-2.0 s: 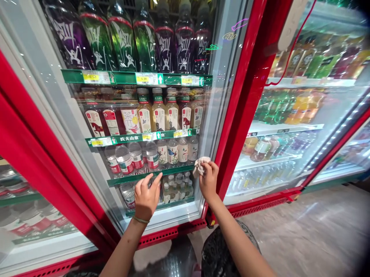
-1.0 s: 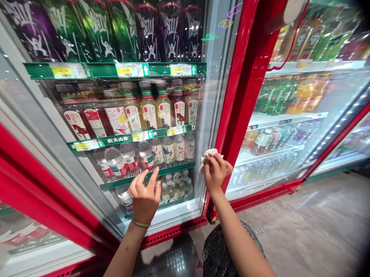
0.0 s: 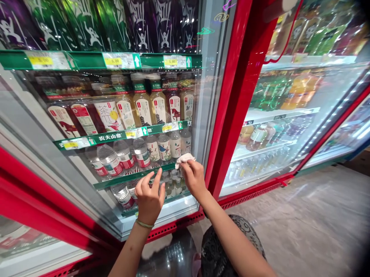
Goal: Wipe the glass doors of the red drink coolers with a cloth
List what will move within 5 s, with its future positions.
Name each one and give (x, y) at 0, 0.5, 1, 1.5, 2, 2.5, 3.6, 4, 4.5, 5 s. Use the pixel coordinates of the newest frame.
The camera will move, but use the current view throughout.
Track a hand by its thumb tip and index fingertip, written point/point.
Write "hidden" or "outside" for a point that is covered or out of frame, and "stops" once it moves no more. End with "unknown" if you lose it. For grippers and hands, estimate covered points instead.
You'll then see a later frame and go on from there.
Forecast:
white cleaning cloth: (184, 159) (188, 153) (172, 152) (144, 167) (153, 173) (153, 172) (138, 174) (147, 158) (136, 172) (106, 193)
left hand: (161, 183)/(161, 171) (155, 186)/(154, 174) (140, 187)/(135, 174) (131, 190)/(125, 176) (148, 175)/(150, 170) (143, 177)/(149, 173) (141, 176)/(145, 174) (156, 164)/(161, 157) (143, 175)/(147, 170) (111, 195)/(113, 190)
right hand: (189, 168)/(185, 161) (186, 169)/(181, 159) (171, 168)/(165, 159) (152, 180)/(139, 172) (161, 174)/(157, 167) (167, 170)/(171, 158) (168, 170)/(170, 159) (170, 170)/(173, 158) (165, 175)/(163, 165) (160, 180)/(154, 172)

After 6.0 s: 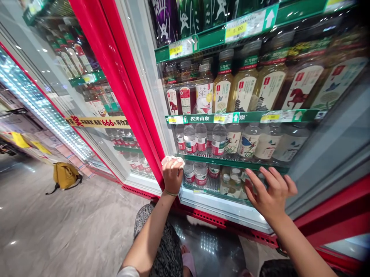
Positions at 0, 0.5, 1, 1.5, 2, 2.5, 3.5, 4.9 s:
white cleaning cloth: (173, 161) (199, 160) (240, 165) (285, 177) (312, 188) (286, 197) (199, 187) (252, 190)
left hand: (178, 162)/(181, 158) (208, 165)/(215, 164) (253, 176)/(264, 175) (300, 191)/(318, 192) (323, 203)/(349, 206) (294, 209)/(309, 215) (197, 186)/(201, 185) (218, 198)/(223, 188)
right hand: (244, 179)/(248, 170) (256, 178)/(261, 169) (309, 191)/(328, 181) outside outside outside (268, 186)/(262, 175) (254, 198)/(257, 192)

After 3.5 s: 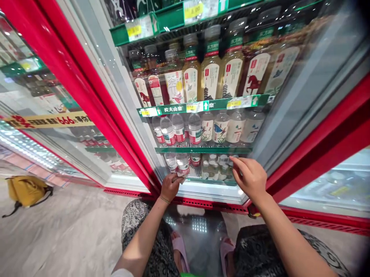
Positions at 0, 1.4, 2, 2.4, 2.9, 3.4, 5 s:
white cleaning cloth: (180, 177) (222, 172) (220, 166) (224, 176) (256, 184) (200, 175) (180, 166)
left hand: (178, 176)/(182, 176) (195, 184)/(199, 175) (182, 182)/(183, 174) (191, 185)/(193, 178) (192, 186)/(194, 180) (181, 182)/(182, 174) (147, 173)/(148, 166)
right hand: (235, 166)/(230, 157) (224, 178)/(226, 172) (225, 174)/(221, 168) (235, 182)/(230, 176) (256, 184)/(255, 181) (203, 181)/(200, 174) (180, 173)/(176, 168)

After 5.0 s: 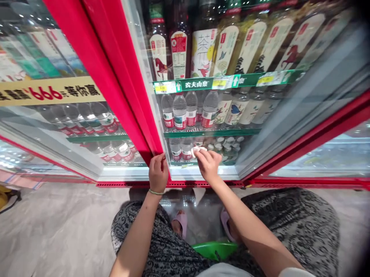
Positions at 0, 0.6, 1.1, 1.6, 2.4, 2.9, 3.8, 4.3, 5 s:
white cleaning cloth: (198, 151) (250, 150) (269, 148) (290, 146) (295, 143) (297, 140) (262, 143) (251, 148) (230, 141)
left hand: (165, 161)/(165, 153) (174, 157)/(176, 150) (159, 158)/(159, 152) (180, 156)/(183, 148) (164, 147)/(171, 139) (213, 158)/(227, 153) (223, 153)/(238, 146) (216, 152)/(229, 145) (211, 151)/(222, 144)
right hand: (198, 158)/(194, 154) (247, 153)/(249, 148) unknown

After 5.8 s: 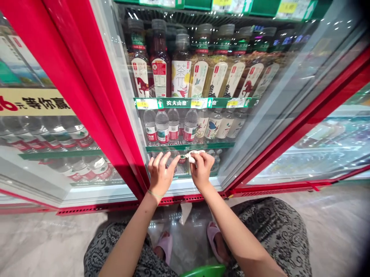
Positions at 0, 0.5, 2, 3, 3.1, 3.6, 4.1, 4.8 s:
white cleaning cloth: (191, 157) (181, 161) (151, 156) (156, 178) (162, 172) (175, 165) (188, 165) (206, 166)
left hand: (173, 165)/(180, 156) (168, 167)/(174, 157) (135, 169)/(138, 157) (142, 174)/(147, 163) (147, 175)/(152, 164) (158, 173)/(165, 164) (168, 172)/(174, 164) (182, 170)/(191, 164)
right hand: (194, 161)/(192, 157) (184, 166)/(181, 160) (155, 165)/(149, 157) (159, 179)/(153, 175) (166, 176)/(159, 171) (180, 171)/(174, 166) unknown

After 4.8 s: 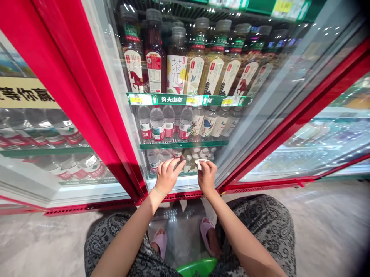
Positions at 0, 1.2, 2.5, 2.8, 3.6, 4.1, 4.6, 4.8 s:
white cleaning cloth: (200, 163) (242, 163) (252, 155) (223, 157) (236, 155) (213, 155) (192, 162) (188, 163)
left hand: (177, 167)/(186, 162) (200, 168)/(209, 165) (193, 166)/(202, 161) (192, 166)/(203, 160) (186, 165)/(196, 159) (179, 164)/(189, 158) (172, 164)/(179, 158) (171, 164)/(176, 158)
right hand: (201, 170)/(197, 163) (235, 168)/(240, 162) (242, 160)/(246, 153) (224, 160)/(226, 153) (233, 160)/(236, 151) (211, 161)/(213, 154) (197, 165)/(194, 161) (190, 166)/(185, 163)

